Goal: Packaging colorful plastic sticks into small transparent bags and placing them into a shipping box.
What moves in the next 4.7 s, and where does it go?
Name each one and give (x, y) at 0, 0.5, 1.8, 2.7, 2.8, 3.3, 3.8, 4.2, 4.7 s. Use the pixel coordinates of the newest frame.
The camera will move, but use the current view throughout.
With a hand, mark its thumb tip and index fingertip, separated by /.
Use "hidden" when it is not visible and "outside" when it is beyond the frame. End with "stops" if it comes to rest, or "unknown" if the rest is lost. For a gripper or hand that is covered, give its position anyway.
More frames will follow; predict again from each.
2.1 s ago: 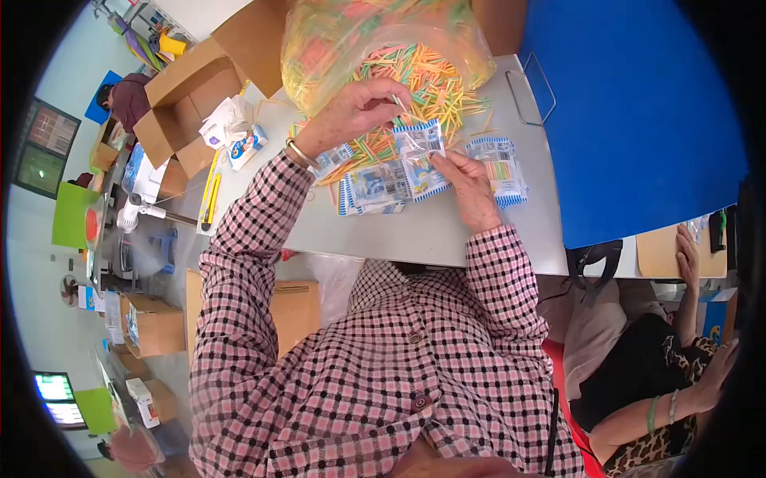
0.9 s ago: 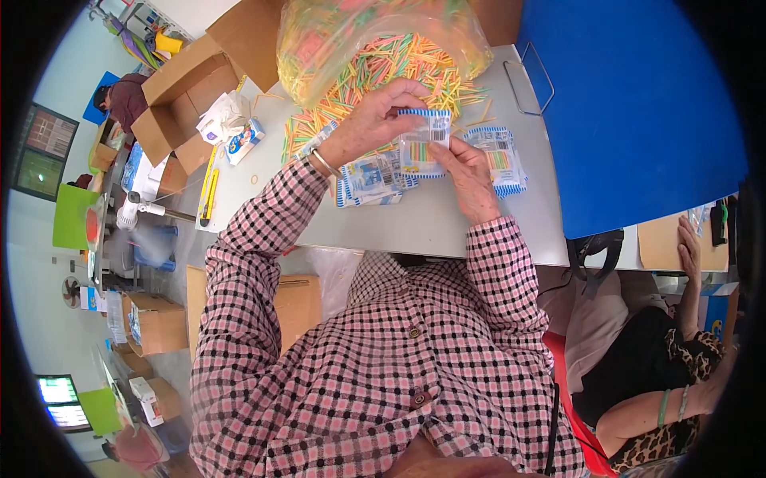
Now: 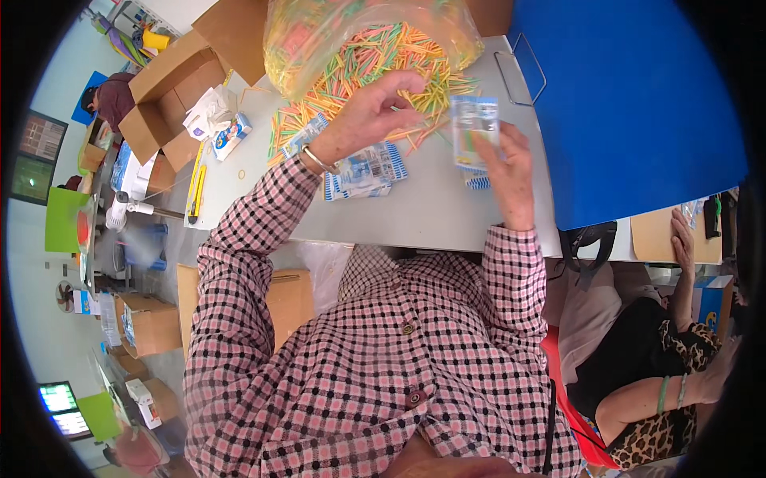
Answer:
small clear bag with blue striped edges: (475, 131) (481, 145) (490, 140) stops
small clear bag with blue striped edges: (369, 167) (376, 166) (391, 166) (405, 186) (405, 186) (405, 181) (424, 134) (427, 94) (426, 91)
few colorful plastic sticks: (474, 141) (483, 149) (491, 144) stops
bunch of mostly green and yellow sticks: hidden hidden hidden hidden hidden hidden (377, 73) (399, 103) (399, 99)
left hand: (416, 115)/(424, 87) (375, 162)/(377, 143) (387, 158)/(384, 150) (378, 122)/(394, 98) (379, 121)/(394, 99) (393, 105)/(399, 90) (380, 67)/(390, 70) (397, 78)/(412, 79) (412, 82)/(420, 73)
right hand: (474, 140)/(473, 129) (482, 143)/(510, 120) (404, 164)/(411, 164) (413, 182)/(412, 183) (411, 182)/(412, 182) (412, 177)/(413, 180) (430, 138)/(419, 138) (431, 99)/(422, 89) (436, 95)/(427, 86)

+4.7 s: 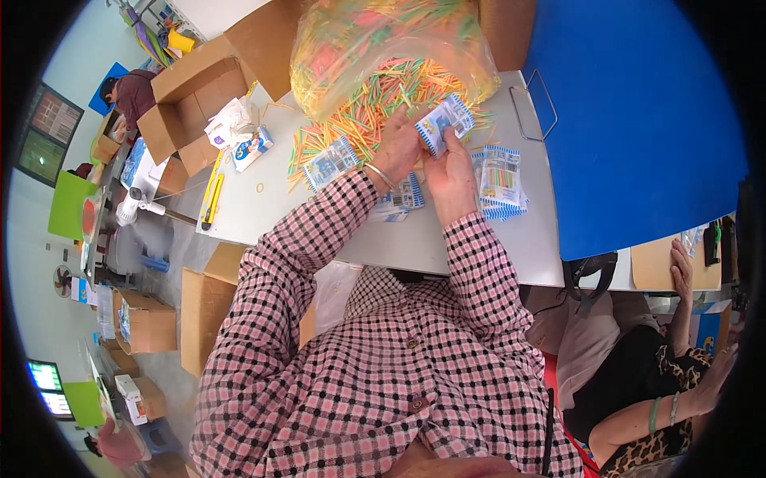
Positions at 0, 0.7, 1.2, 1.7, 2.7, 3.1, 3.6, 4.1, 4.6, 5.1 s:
small clear bag with blue striped edges: (444, 124) (438, 165) (443, 179) (445, 184) (440, 171) (446, 171) (507, 155) (476, 163) (454, 177) (468, 184)
bunch of mostly green and yellow sticks: (418, 129) (404, 93) (431, 118) (431, 128) (441, 178) (447, 176) (508, 160) (475, 170) (456, 182) (466, 188)
left hand: (430, 114)/(438, 106) (403, 72)/(414, 78) (431, 89)/(448, 109) (436, 110)/(450, 132) (447, 154)/(460, 134) (453, 157)/(466, 133) (429, 156)/(432, 150) (413, 143)/(417, 134) (452, 108)/(452, 93) (466, 145)/(475, 145)
right hand: (452, 127)/(443, 118) (447, 165)/(434, 165) (453, 178)/(440, 178) (456, 181)/(440, 183) (455, 174)/(441, 166) (445, 183)/(435, 176) (501, 166)/(491, 160) (474, 175)/(464, 173) (458, 188)/(445, 190) (465, 187)/(457, 188)

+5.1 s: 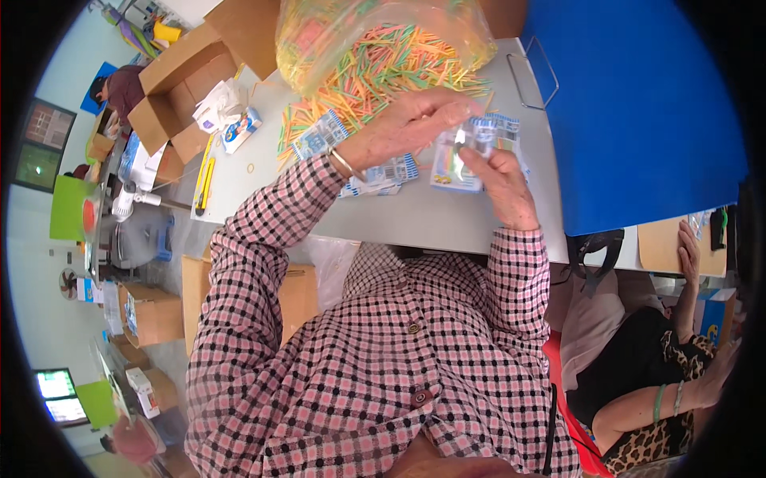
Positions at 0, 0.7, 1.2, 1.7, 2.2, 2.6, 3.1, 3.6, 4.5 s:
small clear bag with blue striped edges: (463, 154) (491, 142) stops
small clear bag with blue striped edges: (321, 136) (319, 133) (379, 116) (393, 152) (404, 158) (486, 120) (463, 127) (465, 122) (430, 98)
bunch of mostly green and yellow sticks: (461, 159) (494, 143) stops
left hand: (459, 113)/(470, 113) (327, 130)/(321, 114) (379, 109)/(380, 98) (392, 140)/(392, 133) (395, 143)/(396, 139) (396, 136)/(378, 110) (381, 118)/(379, 108) (384, 82)/(379, 85) (412, 92)/(416, 82)
right hand: (461, 158)/(453, 159) (496, 139)/(511, 122) (421, 144)/(439, 119) (407, 161)/(413, 164) (415, 163)/(432, 173) (497, 134)/(497, 150) (475, 134)/(481, 155) (475, 131)/(479, 151) (438, 101)/(427, 89)

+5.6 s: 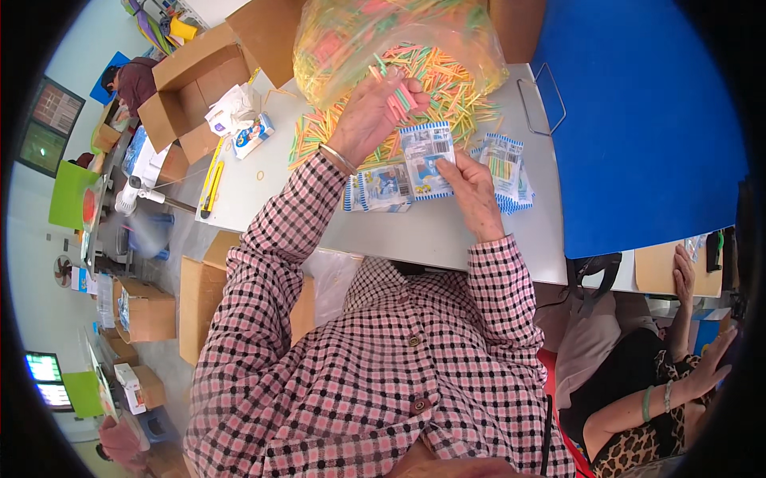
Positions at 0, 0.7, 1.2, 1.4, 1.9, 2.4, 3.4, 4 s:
small clear bag with blue striped edges: (429, 160) (427, 168) (426, 171) (423, 177) (425, 172) (425, 175) (431, 162) (442, 161)
bunch of mostly pink and green sticks: (395, 93) (403, 107) (401, 120) (401, 119) (401, 119) (408, 131) (432, 165) (441, 167)
left hand: (393, 69)/(408, 77) (398, 78)/(413, 90) (395, 89)/(410, 106) (397, 90)/(414, 109) (393, 88)/(413, 107) (405, 105)/(422, 121) (421, 131)/(433, 120) (441, 151)/(443, 127)
right hand: (438, 161)/(429, 153) (432, 169)/(428, 146) (432, 170)/(425, 159) (430, 175)/(425, 169) (431, 175)/(424, 185) (437, 176)/(425, 182) (443, 156)/(431, 147) (458, 160)/(439, 156)

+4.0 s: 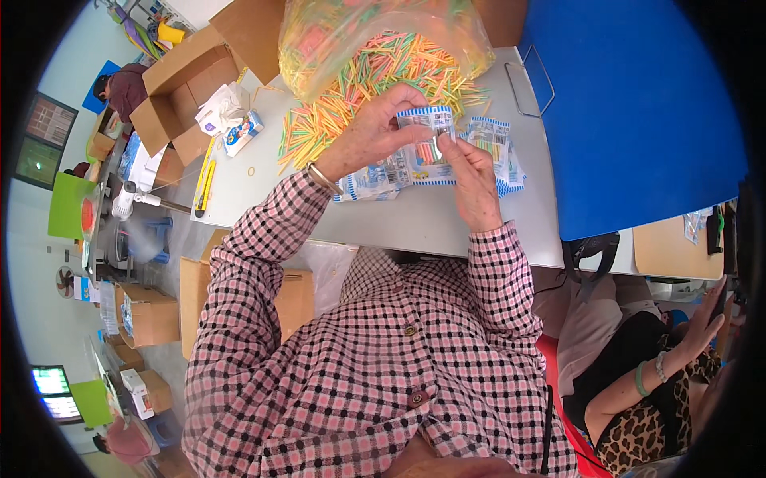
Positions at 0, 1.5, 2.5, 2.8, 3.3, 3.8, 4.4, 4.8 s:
small clear bag with blue striped edges: (427, 146) (473, 136) (485, 161) (487, 171) (490, 185) hidden hidden hidden
stack of filled blue striped bags: (503, 167) (503, 167) (491, 174) (491, 183) (498, 197) (503, 200) (510, 213) (533, 212)
bunch of mostly pink and green sticks: (427, 152) (473, 145) (485, 166) (487, 176) hidden hidden hidden hidden
left hand: (426, 136)/(428, 112) (470, 133)/(469, 114) (480, 161)/(460, 122) (483, 171)/(465, 131) (494, 192)/(486, 136) (489, 223)/(485, 146) (474, 231)/(476, 157) (498, 239)/(503, 211)
right hand: (443, 145)/(425, 142) (521, 141)/(520, 156) (498, 162)/(514, 149) (496, 167)/(511, 150) (497, 184)/(526, 150) (481, 204)/(505, 160) (469, 232)/(492, 172) (487, 233)/(517, 178)

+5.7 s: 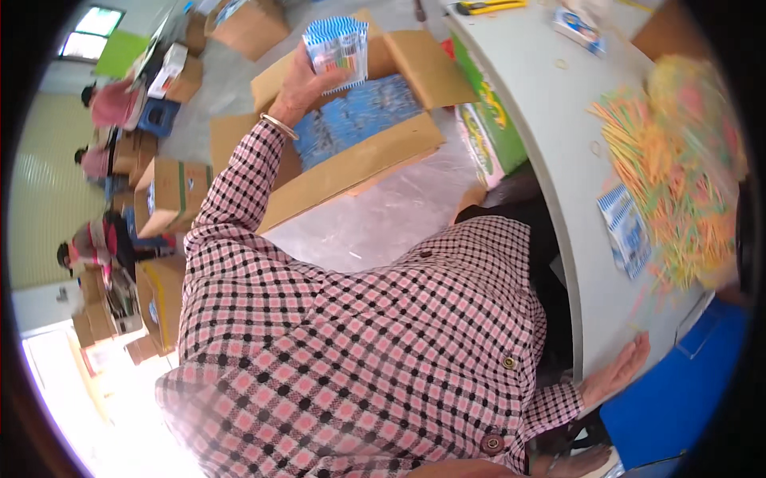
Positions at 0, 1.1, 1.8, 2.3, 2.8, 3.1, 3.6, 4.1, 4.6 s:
stack of filled blue striped bags: (337, 53) (319, 173) (332, 181) (325, 175) (323, 174) (323, 172) (322, 169) (322, 179) (323, 181)
left hand: (346, 68)/(340, 42) (323, 181)/(327, 174) (337, 183)/(329, 180) (335, 181)/(325, 149) (332, 194)/(331, 178) (330, 193)/(330, 182) (331, 193)/(332, 175) (341, 184)/(336, 157) (343, 187)/(343, 167)
right hand: (631, 346)/(644, 337) (644, 338)/(646, 334) stops

